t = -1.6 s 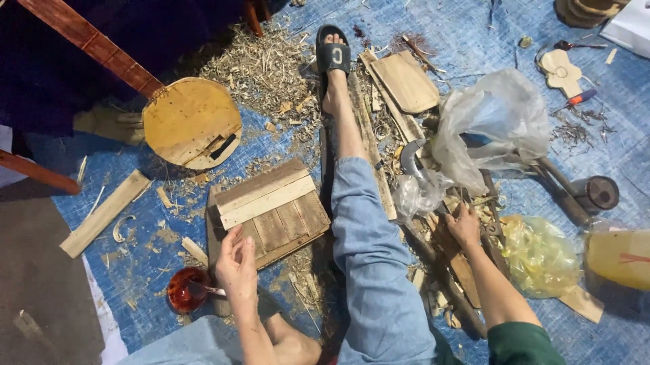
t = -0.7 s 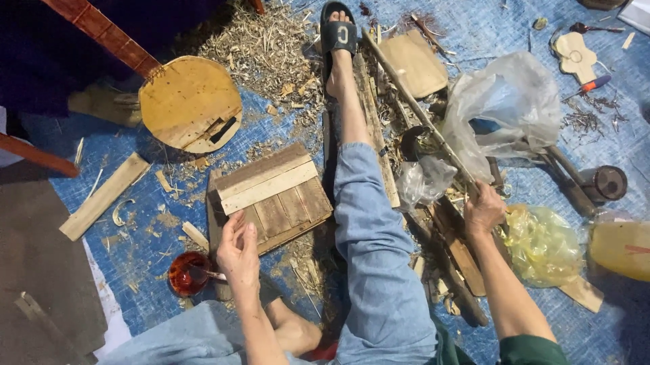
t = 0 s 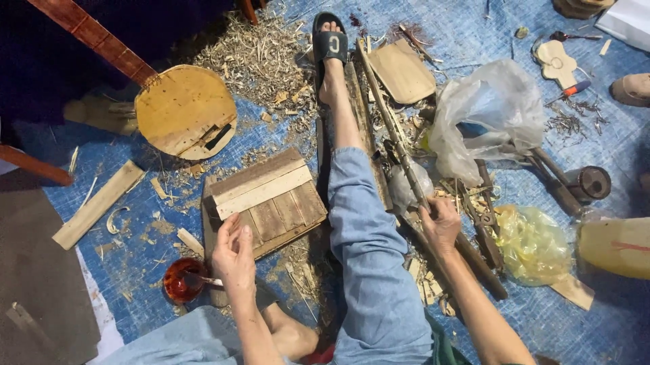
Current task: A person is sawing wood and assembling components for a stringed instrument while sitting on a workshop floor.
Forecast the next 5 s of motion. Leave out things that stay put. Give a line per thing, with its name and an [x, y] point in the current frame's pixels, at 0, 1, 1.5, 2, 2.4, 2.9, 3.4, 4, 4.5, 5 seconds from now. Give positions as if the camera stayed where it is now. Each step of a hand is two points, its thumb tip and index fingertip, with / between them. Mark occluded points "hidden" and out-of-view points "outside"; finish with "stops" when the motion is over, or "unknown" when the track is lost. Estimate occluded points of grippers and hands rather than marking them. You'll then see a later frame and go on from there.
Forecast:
long wooden slat bundle tied with bands: [394, 132] [384, 121] [380, 120] [379, 123] [378, 121] [378, 121] [378, 121] [387, 116] [383, 112] [381, 111]
right hand: [420, 207]/[426, 200] [391, 177]/[390, 178] [386, 180]/[386, 178] [382, 181]/[383, 180] [377, 189]/[379, 184] [377, 189]/[379, 184] [380, 186]/[379, 185] [405, 172]/[393, 183] [394, 168]/[388, 172] [377, 198]/[378, 187]

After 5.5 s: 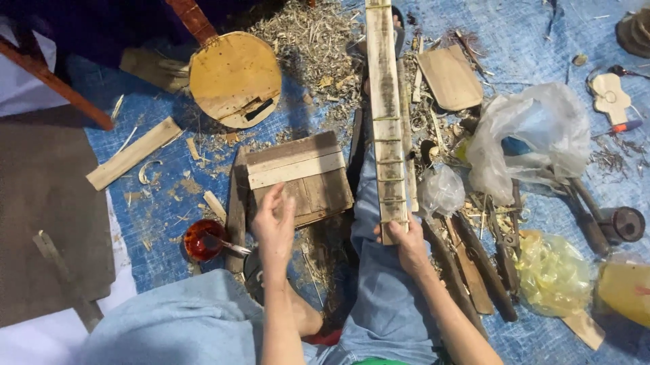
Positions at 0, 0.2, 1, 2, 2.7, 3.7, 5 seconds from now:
long wooden slat bundle tied with bands: [385, 114] [371, 119] [338, 136] [352, 128] [346, 131] [318, 134] [309, 135]
left hand: [293, 199]/[285, 183] [330, 198]/[323, 183] [360, 225]/[360, 221] [356, 222]/[345, 179] [352, 239]/[355, 229] [355, 222]/[347, 217] [342, 219]/[339, 220]
right hand: [389, 221]/[388, 205] [381, 231]/[378, 212] [373, 244]/[357, 247] [340, 173]/[341, 131] [349, 159]/[343, 143] [328, 170]/[332, 142] [449, 219]/[460, 210]

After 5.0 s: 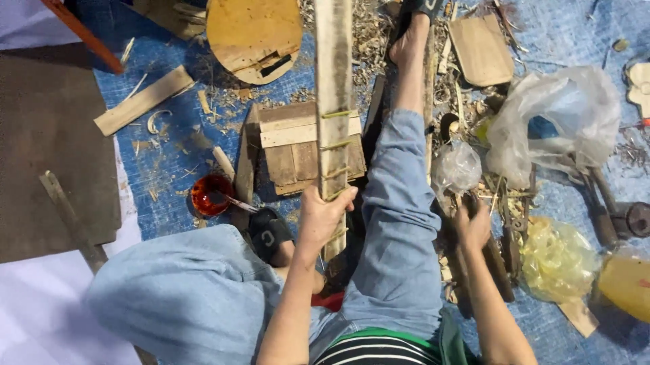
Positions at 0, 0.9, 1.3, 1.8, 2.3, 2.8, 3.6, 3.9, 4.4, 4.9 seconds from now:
long wooden slat bundle tied with bands: [333, 101] [322, 108] [328, 105] [336, 100] [400, 99] [246, 144] [204, 191] [201, 189] [220, 185] [219, 185]
curved knife with dark handle: [470, 204] [475, 197] [480, 197] [450, 204] [442, 182] hidden hidden hidden hidden hidden
left hand: [358, 193]/[355, 194] [361, 202]/[359, 182] [363, 202]/[363, 179] [368, 199]/[367, 179] [406, 213]/[391, 184] [99, 149]/[122, 91] [102, 206]/[128, 179] [118, 199]/[139, 175] [139, 198]/[161, 173] [129, 185]/[141, 170]
right hand: [461, 207]/[474, 199] [482, 232]/[496, 230] [486, 228]/[498, 228] [441, 237]/[455, 241] [362, 174]/[401, 110] [393, 200]/[378, 155] [230, 210]/[217, 163] [232, 203]/[221, 160] [253, 193]/[250, 161] [248, 198]/[238, 159]

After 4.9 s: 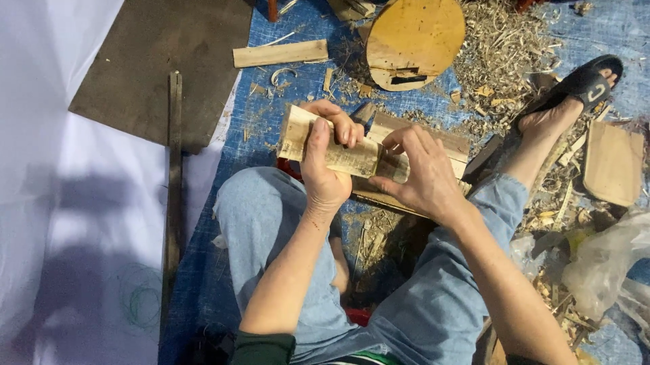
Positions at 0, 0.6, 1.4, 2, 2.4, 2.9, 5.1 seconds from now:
long wooden slat bundle tied with bands: [371, 159] [366, 158] [357, 153] [289, 130] [177, 137] [202, 175] [261, 162]
left hand: [321, 122]/[334, 113] [316, 120]/[327, 110] [311, 117]/[327, 105] [144, 135]/[170, 98] [32, 214]/[29, 159] [124, 225]/[134, 236] unknown
right hand: [371, 182]/[386, 144] [376, 178]/[375, 139] [404, 165]/[396, 124] [470, 221]/[465, 208] [464, 229]/[461, 219] [466, 232]/[464, 222] [616, 208]/[594, 204]

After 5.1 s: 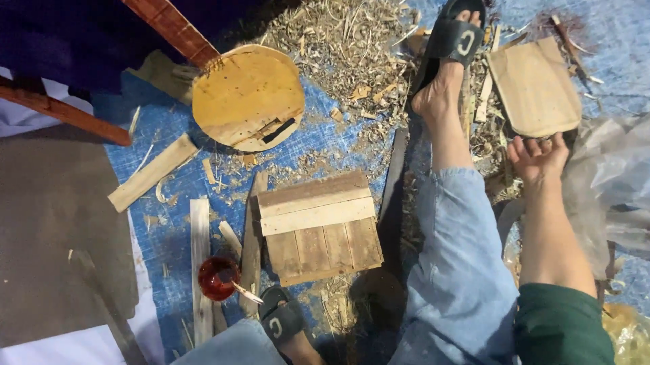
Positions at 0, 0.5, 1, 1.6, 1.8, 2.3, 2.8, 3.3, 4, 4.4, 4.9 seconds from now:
flat wooden panel with rounded end: [533, 87] [557, 80] [414, 166] outside [225, 356] outside outside outside outside outside outside
right hand: [561, 131]/[540, 130] [563, 107]/[557, 109] [449, 233]/[453, 234] [323, 361]/[322, 360] [383, 335]/[353, 302] [363, 340]/[353, 303] [358, 344]/[349, 306] [393, 358]/[345, 325] [374, 339]/[347, 312] [362, 351]/[343, 330] [415, 358]/[396, 292]

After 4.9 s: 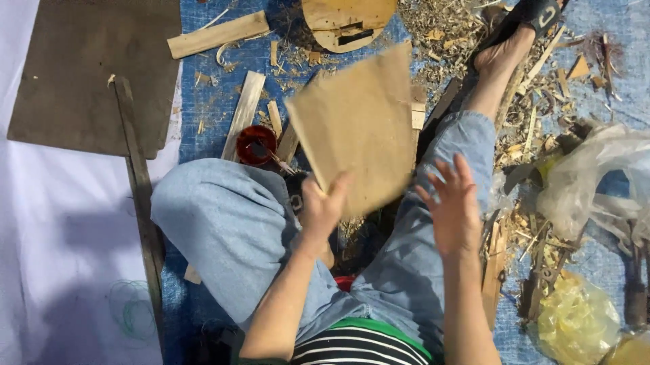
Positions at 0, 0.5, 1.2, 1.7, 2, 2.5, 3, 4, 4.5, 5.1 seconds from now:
flat wooden panel with rounded end: [355, 130] [403, 164] [340, 134] [364, 149] [361, 150] [361, 148] [373, 134] [375, 130] [373, 130] [368, 131]
left hand: [350, 176]/[342, 182] [394, 188]/[421, 176] [329, 170]/[325, 168] [327, 163]/[301, 145] [329, 168]/[317, 152] [341, 172]/[313, 165] [347, 162]/[337, 152] [346, 163]/[339, 153] stops
right hand: [477, 185]/[460, 156] [449, 175]/[425, 155] [452, 181]/[415, 160] [388, 189]/[386, 184] [383, 187]/[380, 185] [383, 185]/[378, 184] [389, 184]/[388, 185] [394, 182]/[393, 181] [407, 180]/[390, 172] [400, 180]/[392, 172]

